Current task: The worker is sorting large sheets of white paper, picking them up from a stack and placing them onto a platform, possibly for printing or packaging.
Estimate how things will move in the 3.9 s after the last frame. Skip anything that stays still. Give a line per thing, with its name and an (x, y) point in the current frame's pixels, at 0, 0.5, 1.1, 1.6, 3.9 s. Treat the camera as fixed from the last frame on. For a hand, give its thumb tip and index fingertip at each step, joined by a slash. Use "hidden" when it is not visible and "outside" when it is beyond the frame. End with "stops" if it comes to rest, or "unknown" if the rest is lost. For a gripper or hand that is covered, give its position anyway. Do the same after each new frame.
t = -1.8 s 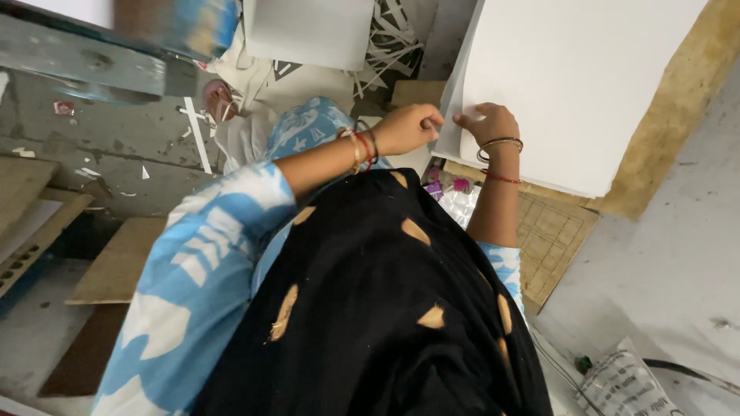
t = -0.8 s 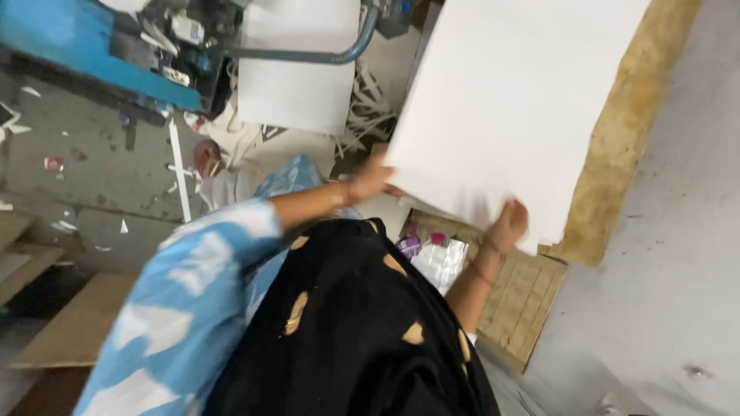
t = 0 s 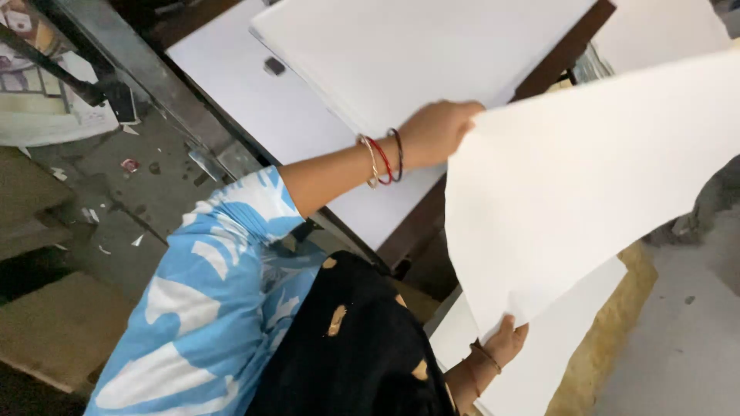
large white paper sheet: (578, 179) (424, 60) (390, 58) (393, 129) hidden
large white paper sheet: (543, 341) (543, 341) (543, 341) (547, 296) (587, 234)
left hand: (471, 124)/(481, 124) (291, 46)/(285, 42) (241, 55)/(222, 30) (313, 79)/(310, 76) (544, 149)/(550, 147)
right hand: (510, 314)/(520, 305) (441, 176)/(457, 170) (501, 262)/(497, 261) (448, 299)/(465, 305) (512, 344)/(524, 335)

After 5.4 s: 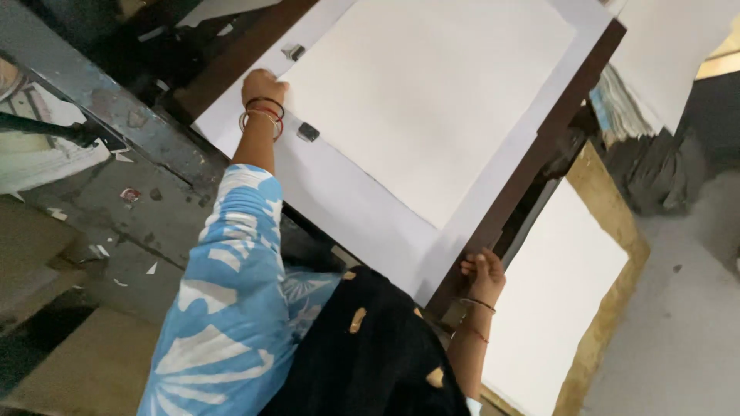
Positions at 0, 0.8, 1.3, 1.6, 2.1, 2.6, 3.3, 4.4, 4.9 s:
large white paper sheet: (553, 300) (548, 327) (560, 336) (562, 329) (550, 324) (523, 287) (562, 304) (427, 88) (393, 114)
left hand: (287, 85)/(273, 85) (400, 223)/(397, 206) (466, 314)/(472, 303) (456, 336)/(456, 329) (460, 329)/(451, 311) (402, 273)/(405, 267) (565, 263)/(563, 259) (291, 81)/(277, 79) (252, 95)/(237, 71)
right hand: (481, 255)/(482, 248) (463, 327)/(472, 336) (479, 320)/(489, 326) (467, 312)/(479, 322) (471, 314)/(477, 318) (496, 403)/(495, 403) (491, 355)/(498, 352) (460, 240)/(465, 231) (476, 332)/(485, 339)

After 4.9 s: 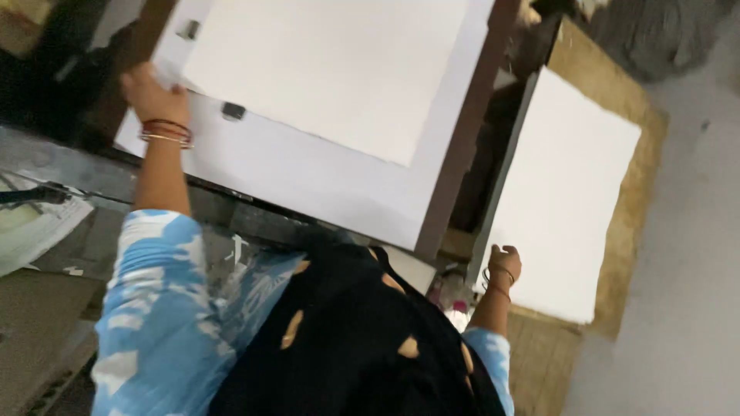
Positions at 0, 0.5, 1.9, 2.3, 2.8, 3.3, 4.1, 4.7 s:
large white paper sheet: (330, 52) hidden hidden hidden hidden outside hidden hidden
large white paper sheet: (561, 196) (562, 214) (546, 177) (533, 187) (562, 182) outside outside (307, 5)
left hand: (174, 88)/(147, 68) (288, 130)/(286, 126) (426, 222)/(433, 222) (395, 198)/(395, 190) (501, 129)/(508, 125) outside (205, 42)/(191, 45) (179, 77)/(135, 44)
right hand: (492, 245)/(505, 249) (479, 252)/(491, 253) (542, 281)/(540, 277) (502, 289)/(500, 289) (513, 273)/(519, 265) (564, 195)/(576, 175) (425, 129)/(437, 114) (479, 221)/(498, 224)

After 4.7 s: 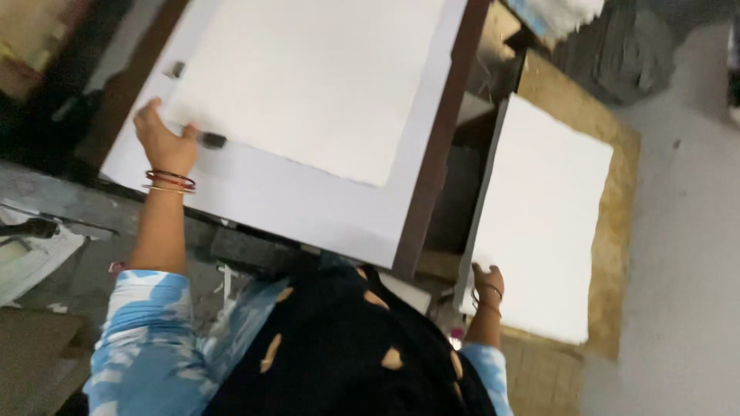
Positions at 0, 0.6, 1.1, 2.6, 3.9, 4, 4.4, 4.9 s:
large white paper sheet: (541, 220) (533, 261) (537, 253) (516, 211) (314, 39) (318, 39) (285, 38) (316, 126)
large white paper sheet: hidden hidden hidden hidden (426, 185) (426, 185) (426, 185) (513, 209)
left hand: (193, 127)/(156, 100) (443, 271)/(455, 243) (461, 296)/(457, 280) (469, 188)/(478, 181) (179, 76)/(170, 79) (174, 71)/(164, 75) (134, 74)/(98, 60) (132, 116)/(133, 119)
right hand: (473, 263)/(492, 266) (463, 280)/(476, 280) (463, 269)/(474, 270) (489, 305)/(496, 301) (374, 151)/(388, 141) (376, 160)/(387, 150) (451, 209)/(452, 206) (442, 264)/(465, 270)

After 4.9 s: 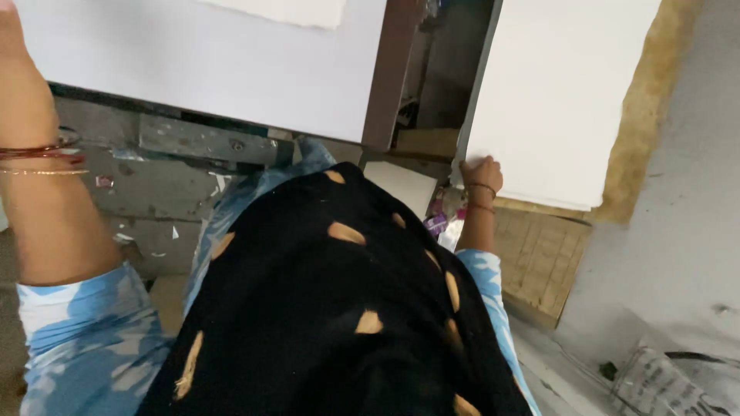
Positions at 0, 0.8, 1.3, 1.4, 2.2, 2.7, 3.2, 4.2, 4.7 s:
large white paper sheet: (561, 92) (570, 120) (565, 122) (564, 122) (535, 84) (519, 71) outside outside outside
left hand: (30, 45)/(35, 49) (447, 163)/(452, 149) (453, 168)/(454, 158) (449, 170)/(451, 154) (410, 163)/(420, 155) (404, 85)/(410, 77) outside (30, 16)/(18, 25) outside
right hand: (459, 162)/(484, 164) (465, 152)/(475, 159) (453, 157)/(469, 163) (453, 157)/(468, 164) (525, 190)/(519, 190) (485, 202)/(482, 201) (524, 122)/(529, 104) (382, 49)/(383, 31) (450, 178)/(480, 180)

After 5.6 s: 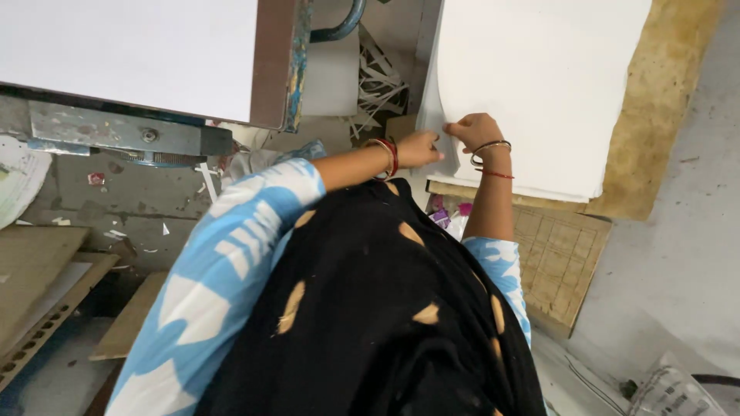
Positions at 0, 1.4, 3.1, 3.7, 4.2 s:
large white paper sheet: (538, 81) (524, 82) outside outside outside
left hand: (445, 156)/(441, 137) (412, 146)/(402, 113) outside outside/(5, 34) unknown
right hand: (445, 126)/(457, 135) (429, 120)/(444, 132) (368, 28)/(376, 2) (399, 89)/(398, 85) (409, 172)/(447, 172)

